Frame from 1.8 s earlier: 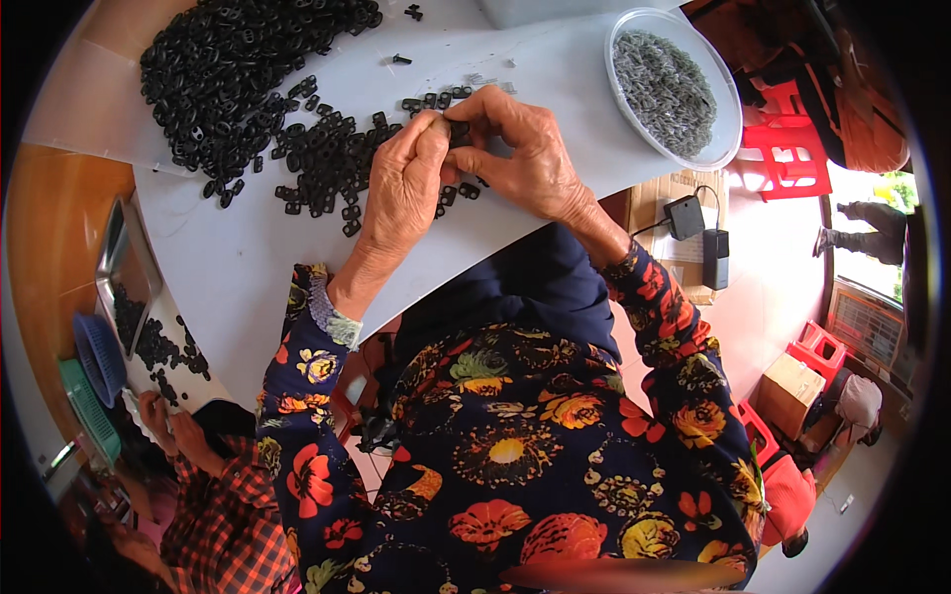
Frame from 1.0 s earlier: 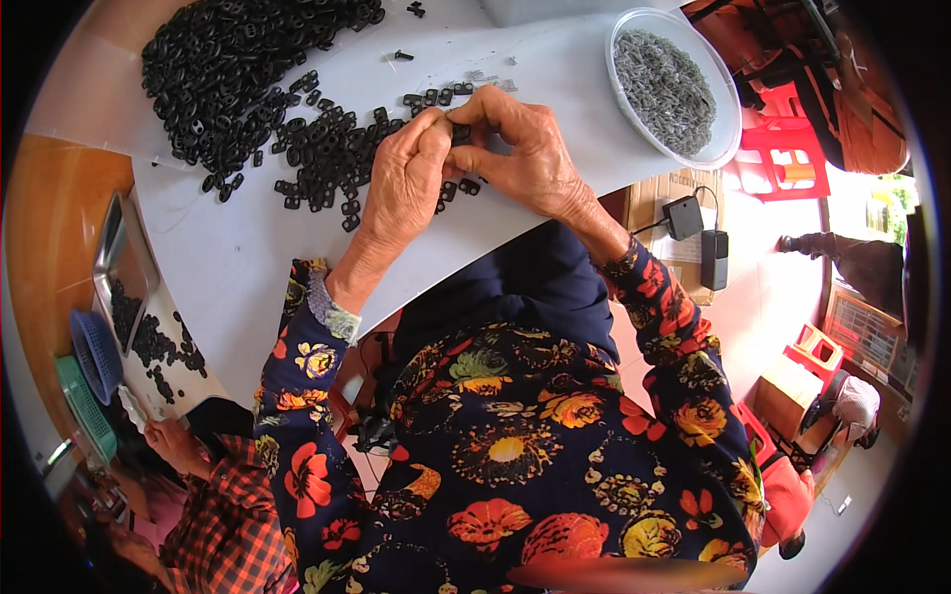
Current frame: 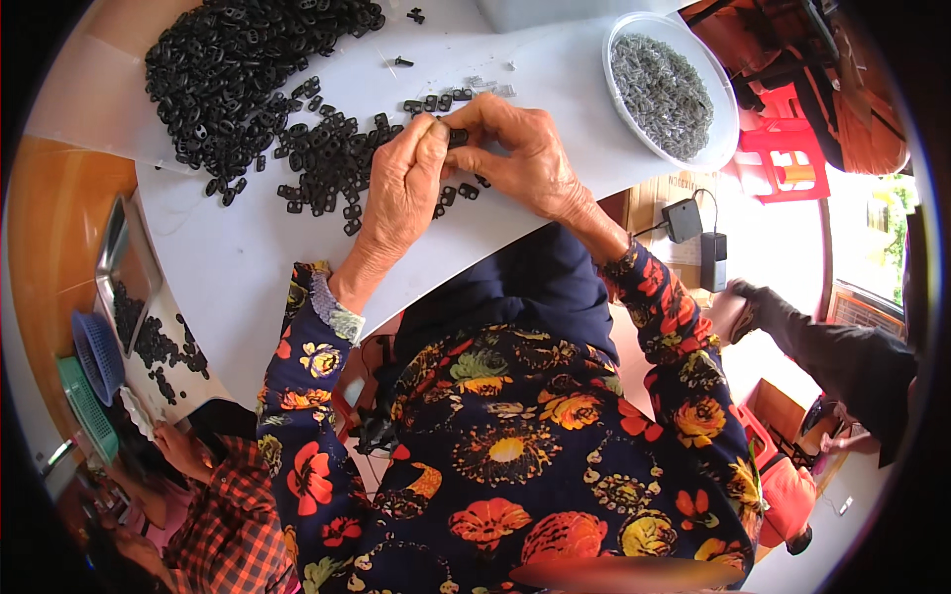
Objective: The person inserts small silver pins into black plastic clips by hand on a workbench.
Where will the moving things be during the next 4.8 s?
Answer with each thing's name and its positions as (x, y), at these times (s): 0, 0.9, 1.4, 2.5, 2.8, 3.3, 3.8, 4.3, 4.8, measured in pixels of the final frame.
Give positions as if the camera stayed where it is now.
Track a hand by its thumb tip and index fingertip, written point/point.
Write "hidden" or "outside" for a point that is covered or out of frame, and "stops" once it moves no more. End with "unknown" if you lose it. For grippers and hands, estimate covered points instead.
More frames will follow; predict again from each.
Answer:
small black two-hole clip: hidden hidden (397, 106) (424, 132) (430, 138) (431, 141) (431, 155) (445, 161) (447, 160)
left hand: (445, 123)/(438, 149) (460, 151)/(467, 185) (459, 146)/(462, 186) (398, 121)/(433, 132) (410, 131)/(429, 124) (425, 145)/(431, 134) (423, 154)/(433, 151) (437, 159)/(444, 158) (441, 160)/(447, 159)
right hand: (453, 157)/(455, 129) (401, 103)/(379, 102) (405, 108)/(393, 101) (442, 124)/(431, 116) (450, 130)/(431, 120) (444, 136)/(445, 129) (507, 84)/(501, 75) (502, 75)/(501, 72) (506, 73)/(513, 72)

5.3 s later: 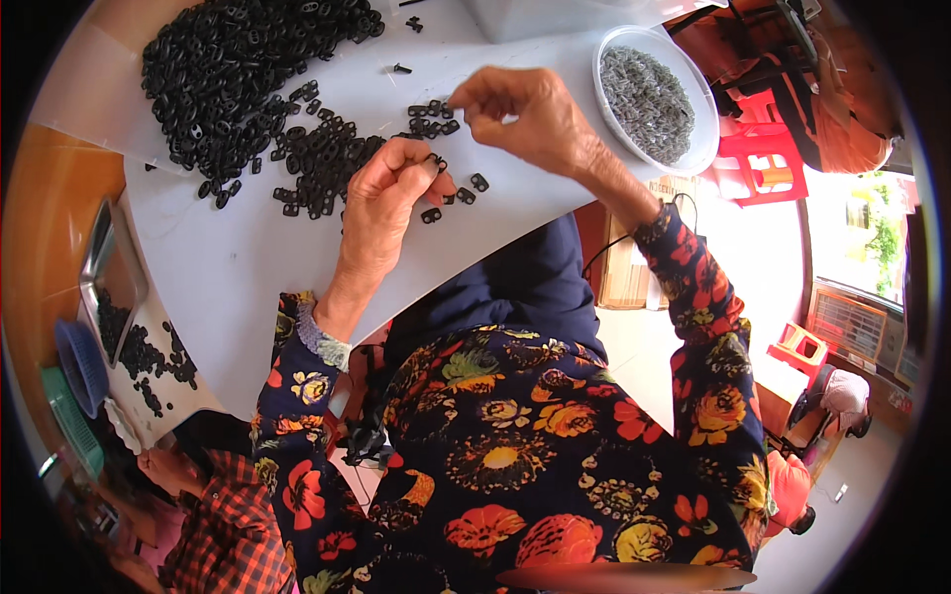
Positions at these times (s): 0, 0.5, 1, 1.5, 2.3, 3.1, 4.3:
small black two-hole clip: (438, 163) (437, 158) (439, 159) (436, 159) (433, 156) (438, 155) (440, 143)
small silver pin: (447, 104) (440, 139) (440, 137) (430, 145) (430, 145) (436, 150) (442, 136)
left hand: (429, 163)/(435, 162) (427, 161)/(436, 155) (428, 167)/(433, 162) (427, 166)/(433, 161) (425, 164)/(429, 159) (437, 160)/(440, 155) (341, 102)/(353, 96)
right hand: (483, 123)/(470, 112) (452, 140)/(444, 134) (454, 135)/(444, 122) (447, 141)/(437, 133) (441, 135)/(438, 143) (444, 139)/(445, 146) (445, 150)/(448, 142)

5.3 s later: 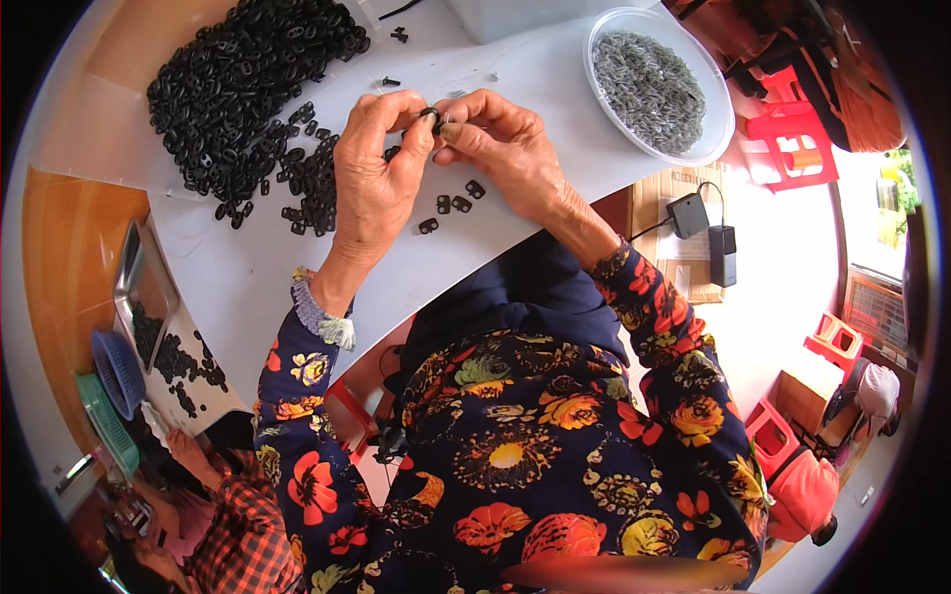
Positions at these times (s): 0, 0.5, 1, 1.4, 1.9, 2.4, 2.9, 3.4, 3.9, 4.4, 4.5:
small black two-hole clip: (440, 129) (420, 149) (431, 143) (426, 148) (434, 142) (431, 149) (432, 146) (432, 148) stops
small silver pin: (440, 123) (423, 147) (429, 137) (428, 141) (434, 135) hidden hidden hidden hidden hidden hidden
black oval plastic clip shell: (428, 113) (412, 137) (416, 139) (417, 130) (426, 128) (427, 136) (428, 133) (428, 136) (433, 146) stops
left hand: (423, 118)/(421, 101) (404, 138)/(411, 133) (400, 134)/(415, 128) (398, 128)/(415, 134) (415, 131)/(428, 139) (415, 129)/(424, 145) (414, 133)/(428, 144) (416, 133)/(427, 144) (420, 133)/(422, 154) stops
right hand: (452, 130)/(448, 126) (435, 155)/(437, 145) (444, 144)/(434, 127) (441, 147)/(436, 126) (448, 140)/(439, 118) (445, 150)/(428, 125) (449, 144)/(433, 119) (446, 149)/(430, 122) (433, 170)/(432, 132) (432, 176)/(439, 139) (433, 176)/(440, 139)

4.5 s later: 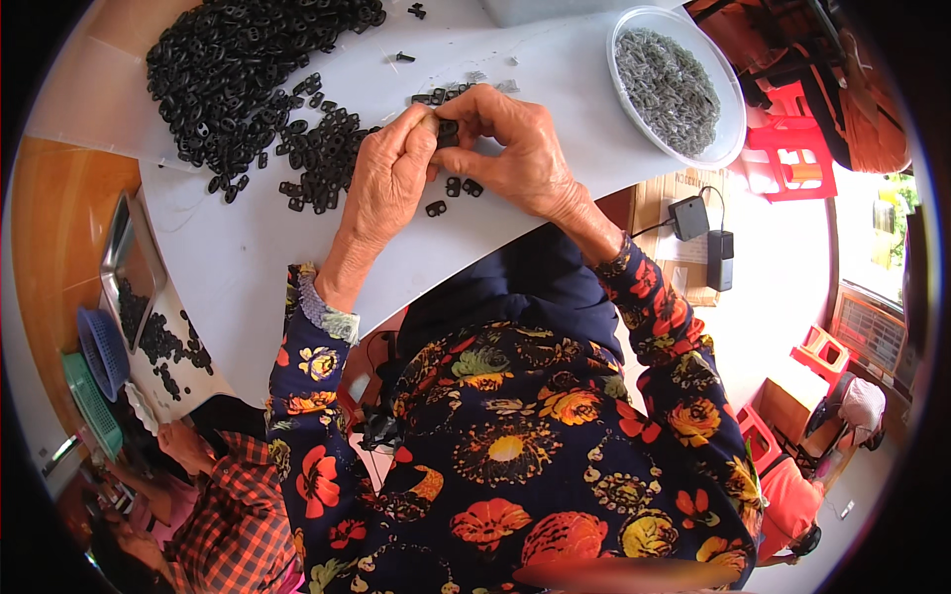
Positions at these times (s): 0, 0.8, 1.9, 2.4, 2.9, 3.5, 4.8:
small black two-hole clip: hidden hidden hidden hidden (378, 133) (394, 124) (403, 152)
left hand: (435, 119)/(433, 137) (433, 116)/(433, 129) (431, 113)/(424, 125) (453, 169)/(450, 194) (469, 179)/(461, 192) (461, 174)/(452, 194) (396, 150)/(410, 159)
right hand: (440, 158)/(451, 120) (444, 151)/(458, 125) (444, 142)/(444, 117) outside (391, 110)/(374, 113) (406, 116)/(393, 112) (449, 94)/(450, 89)

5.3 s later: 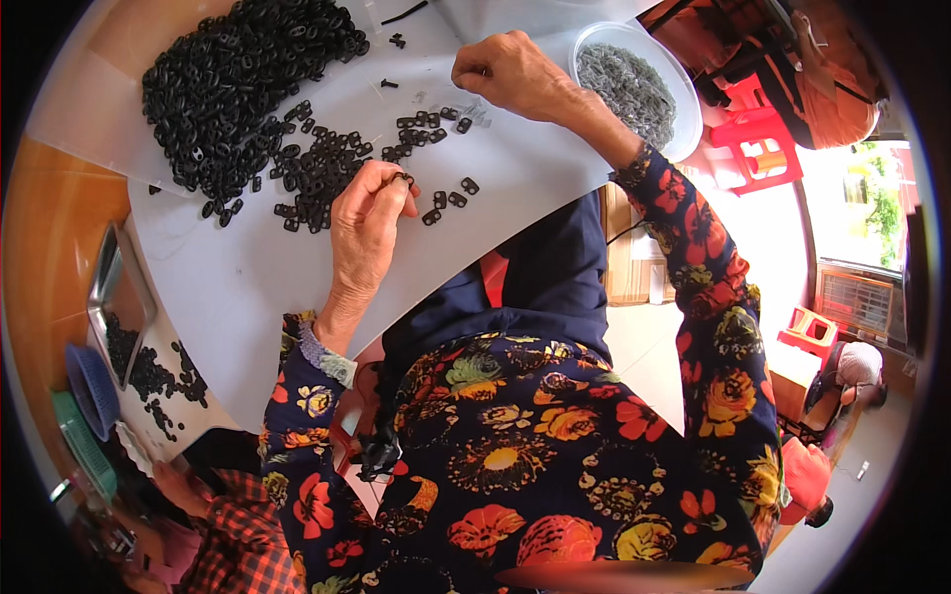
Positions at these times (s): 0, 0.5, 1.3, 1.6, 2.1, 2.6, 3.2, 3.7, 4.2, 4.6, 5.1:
small black two-hole clip: (404, 180) (407, 180) (410, 175) (417, 179) (422, 182) (420, 174) (414, 172) (408, 165) stops
small silver pin: hidden hidden (422, 145) (418, 155) (415, 163) (415, 167) (411, 162) stops
left hand: (400, 181)/(407, 187) (403, 185)/(410, 188) (403, 178)/(413, 182) (411, 184)/(418, 190) (417, 187)/(420, 192) (421, 182)/(416, 191) (411, 178)/(416, 180) (411, 171)/(417, 174) (287, 159)/(281, 162) (291, 158)/(291, 151) (310, 134)/(314, 124)
right hand: (470, 79)/(466, 76) (468, 87)/(464, 82) (447, 146)/(437, 135) (437, 161)/(422, 145) (434, 169)/(418, 145) (429, 163)/(423, 163) (420, 149)/(417, 156) (420, 157)/(421, 159) (422, 154)/(425, 158) (418, 160)/(420, 161) (415, 163)/(420, 161)

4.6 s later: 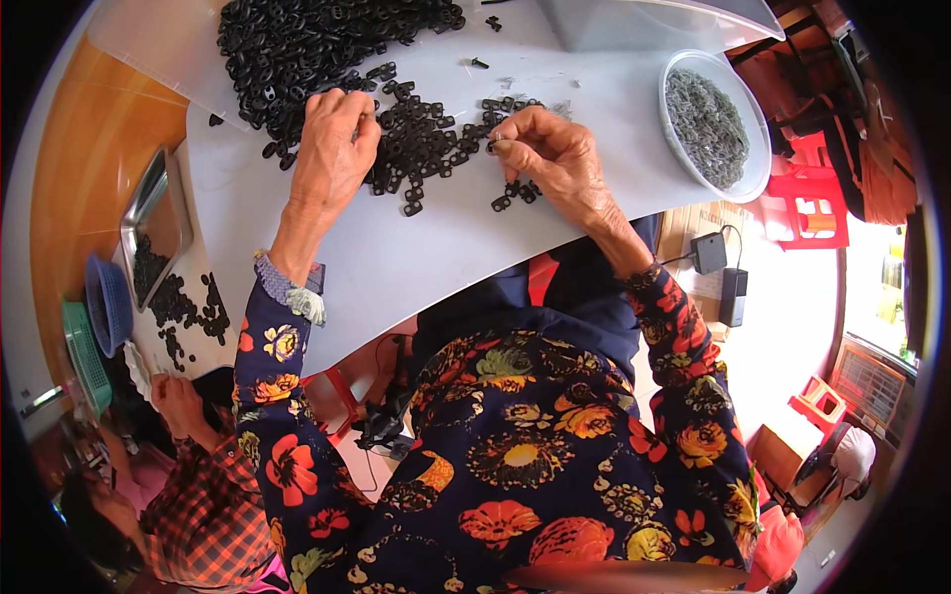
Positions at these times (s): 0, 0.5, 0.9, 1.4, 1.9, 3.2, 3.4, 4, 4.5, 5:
small black two-hole clip: (492, 147) (490, 147) (496, 139) (494, 135) (498, 130) (493, 136) (489, 133) (494, 147) (503, 145) (498, 121)
small silver pin: (492, 141) (490, 141) (494, 132) (495, 128) (499, 123) hidden hidden hidden hidden hidden
black oval plastic clip shell: hidden (403, 91) (454, 110) (475, 116) (491, 117) (491, 122) (489, 125) (494, 144) (503, 144) (498, 119)
left hand: (366, 116)/(368, 108) (390, 96)/(396, 87) (443, 103)/(448, 112) (467, 107)/(476, 116) (483, 107)/(476, 125) (482, 120)/(476, 138) (479, 119)/(472, 139) (485, 128)/(479, 143) (490, 127)/(487, 143) (489, 110)/(485, 132)
right hand: (499, 145)/(500, 145) (496, 146)/(500, 146) (504, 137)/(498, 132) (504, 135)/(502, 122) (509, 130)/(505, 115) (511, 138)/(502, 112) (498, 146)/(490, 116) (487, 166)/(499, 135) (492, 156)/(504, 137) (497, 131)/(494, 116)

